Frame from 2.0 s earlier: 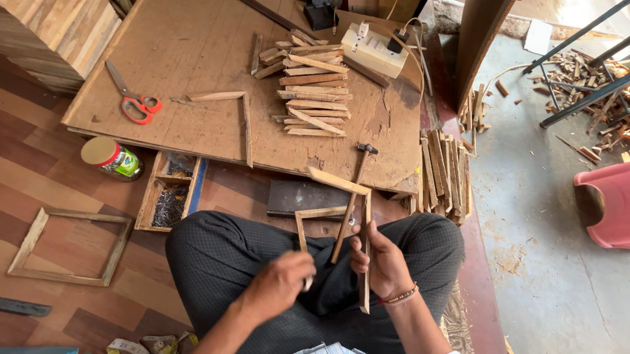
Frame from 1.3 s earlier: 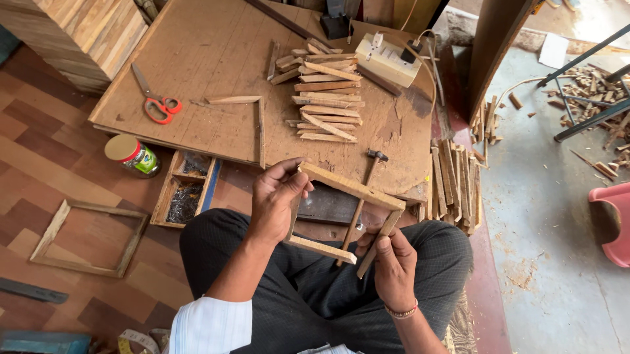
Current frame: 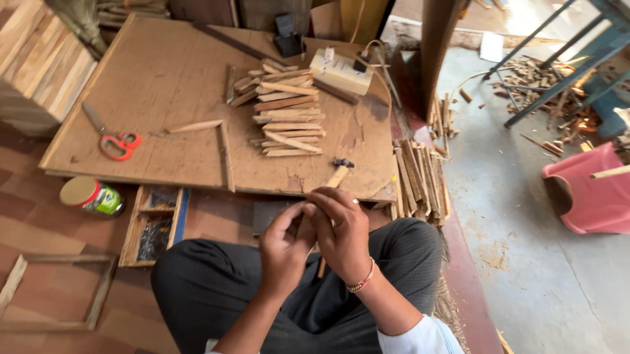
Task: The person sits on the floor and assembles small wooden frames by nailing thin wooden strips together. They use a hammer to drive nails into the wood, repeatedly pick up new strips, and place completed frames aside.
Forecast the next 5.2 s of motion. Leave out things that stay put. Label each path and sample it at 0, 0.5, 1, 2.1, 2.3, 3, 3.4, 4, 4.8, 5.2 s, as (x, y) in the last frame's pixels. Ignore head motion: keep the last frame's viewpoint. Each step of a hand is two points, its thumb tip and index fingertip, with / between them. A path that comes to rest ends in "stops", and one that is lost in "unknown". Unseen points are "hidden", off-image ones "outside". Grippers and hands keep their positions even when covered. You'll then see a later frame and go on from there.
small hammer with wooden handle: (340, 173) (340, 173) (340, 173) (340, 173) (340, 173) (325, 194) (310, 204) (322, 200) (327, 210) (346, 211)
L-shaped wooden half frame: (335, 181) (292, 200) (279, 196) (266, 201) (265, 200) (268, 188) (266, 187) (267, 189) (269, 191) (260, 185)
L-shaped wooden half frame: (303, 228) (298, 264) (236, 209) (239, 213) (239, 213) (233, 217) stops
left hand: (313, 221)/(312, 203) (309, 220)/(331, 203) (308, 202)/(305, 193) (292, 204)/(289, 196) (290, 204)/(288, 196) (295, 194)/(287, 191) (296, 192)/(288, 188) (295, 191)/(289, 188) (297, 190)/(295, 181) (301, 193)/(297, 189)
right hand: (311, 208)/(310, 196) (313, 220)/(298, 213) (301, 210)/(302, 204) (295, 212)/(295, 208) (294, 212)/(293, 208) (345, 234)/(342, 225) (365, 251)/(365, 230) (365, 248)/(367, 227) (367, 253)/(367, 234) (346, 225)/(341, 223)

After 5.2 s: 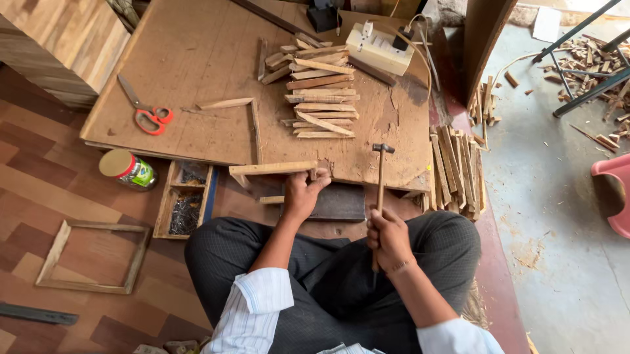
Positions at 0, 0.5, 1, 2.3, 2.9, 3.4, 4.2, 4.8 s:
small hammer with wooden handle: (380, 199) (375, 185) (375, 185) (375, 185) (375, 185) (380, 182) (373, 209) (386, 206)
L-shaped wooden half frame: (290, 166) (333, 190) (318, 208) (305, 207) (306, 208) (279, 206) stops
L-shaped wooden half frame: (264, 200) (331, 142) (284, 164) (277, 184) stops
left hand: (332, 177)/(327, 172) (260, 142)/(277, 137) (318, 176)/(319, 167) (326, 185)/(326, 173) (326, 183)/(324, 175) (332, 182)/(329, 176) (334, 181)/(334, 176) (333, 179)/(335, 174)
right hand: (375, 212)/(370, 210) (358, 195)/(367, 175) (328, 196)/(337, 181) (327, 193)/(332, 191) (327, 195)/(331, 180) (382, 208)/(376, 203) (404, 252)/(408, 229) (410, 249)/(412, 229)

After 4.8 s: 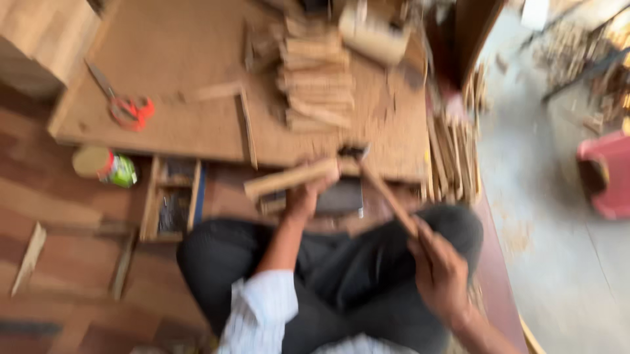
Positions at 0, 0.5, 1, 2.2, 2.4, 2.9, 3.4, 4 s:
small hammer with wooden handle: (390, 200) (380, 191) (364, 191) stops
L-shaped wooden half frame: (276, 206) (274, 198) (65, 267) (66, 286) stops
L-shaped wooden half frame: (279, 180) (262, 145) (34, 190) (94, 220) stops
short pale wooden strip: (319, 114) (319, 114) (319, 114) (319, 114) (319, 114) (320, 117) (308, 142) (312, 166)
left hand: (331, 172)/(333, 167) (329, 155)/(324, 147) (149, 217)/(123, 197) (262, 164)/(244, 149) (264, 153)/(251, 132) (291, 120)/(300, 106) (297, 164)/(298, 160) (307, 181)/(309, 181)
right hand: (412, 241)/(414, 221) (379, 208)/(375, 204) (368, 201)/(370, 191) (352, 199)/(351, 192) (350, 199)/(348, 191) (450, 183)/(461, 177) (450, 182)/(448, 184) (447, 175)/(447, 177)

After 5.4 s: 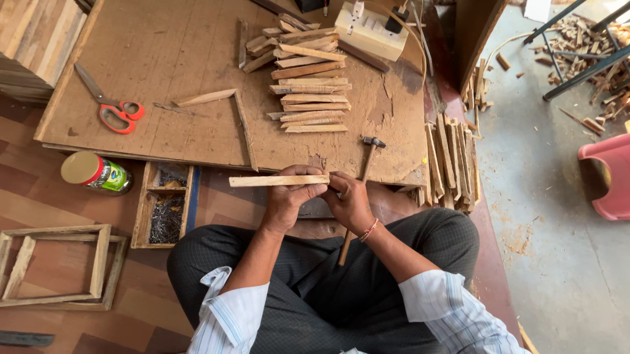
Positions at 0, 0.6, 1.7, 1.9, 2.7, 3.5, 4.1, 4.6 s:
short pale wooden strip: (279, 180) (270, 182) (303, 155) stops
long dark wooden strip: (330, 189) (322, 188) (320, 184) (321, 182) (318, 180) (318, 180) (321, 185) (318, 185)
short mitred wooden strip: hidden hidden hidden hidden (313, 107) (304, 95) (279, 171) (274, 177)
left hand: (321, 186)/(320, 174) (314, 189)/(316, 175) (291, 128)/(297, 116) (300, 135)/(299, 132) (292, 117)/(294, 107) (297, 115)/(299, 110) (318, 178)/(313, 167) (314, 183)/(314, 169)

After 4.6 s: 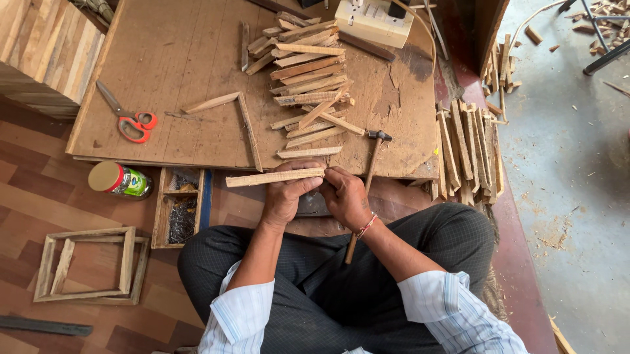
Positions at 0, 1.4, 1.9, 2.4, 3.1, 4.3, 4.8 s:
small hammer with wooden handle: (366, 192) (367, 194) (377, 193) (376, 198) (387, 198) (366, 195) (366, 195)
long dark wooden strip: (322, 183) hidden hidden hidden hidden hidden (345, 203)
short mitred wooden strip: (276, 177) (286, 173) (284, 172) (282, 172) (281, 174) (325, 171) (369, 147)
left hand: (316, 181)/(315, 167) (326, 172)/(324, 167) (325, 169)/(319, 167) (323, 170)/(321, 165) (324, 171)/(323, 163) (344, 166)/(335, 149) (265, 151)/(264, 167)
right hand: (319, 185)/(322, 180) (362, 189)/(360, 192) (407, 236)/(409, 216) (404, 237)/(409, 217) (408, 236)/(411, 220) (360, 191)/(365, 185) (392, 178)/(384, 179)

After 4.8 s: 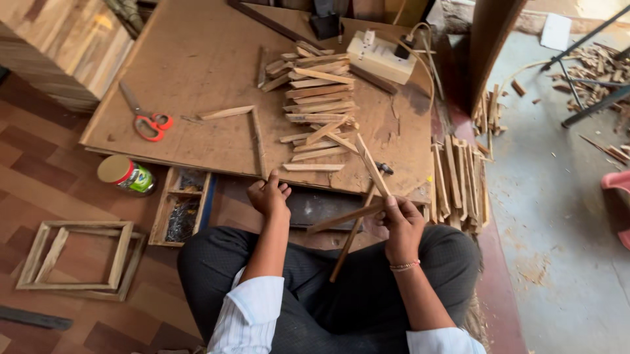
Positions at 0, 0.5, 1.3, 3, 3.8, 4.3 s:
L-shaped wooden half frame: (253, 110) (251, 111) (282, 238) hidden (271, 199) (270, 203)
long dark wooden strip: (345, 217) (340, 217) (362, 241) hidden hidden hidden
short mitred wooden strip: (372, 167) (364, 169) (350, 196) hidden (287, 191) (287, 192)
left hand: (273, 162)/(271, 176) (257, 164)/(246, 162) (302, 194)/(306, 175) (358, 195)/(364, 179) (325, 198)/(329, 186) (326, 195)/(329, 185)
right hand: (392, 197)/(384, 199) (386, 197)/(379, 195) (397, 223)/(398, 209) unknown

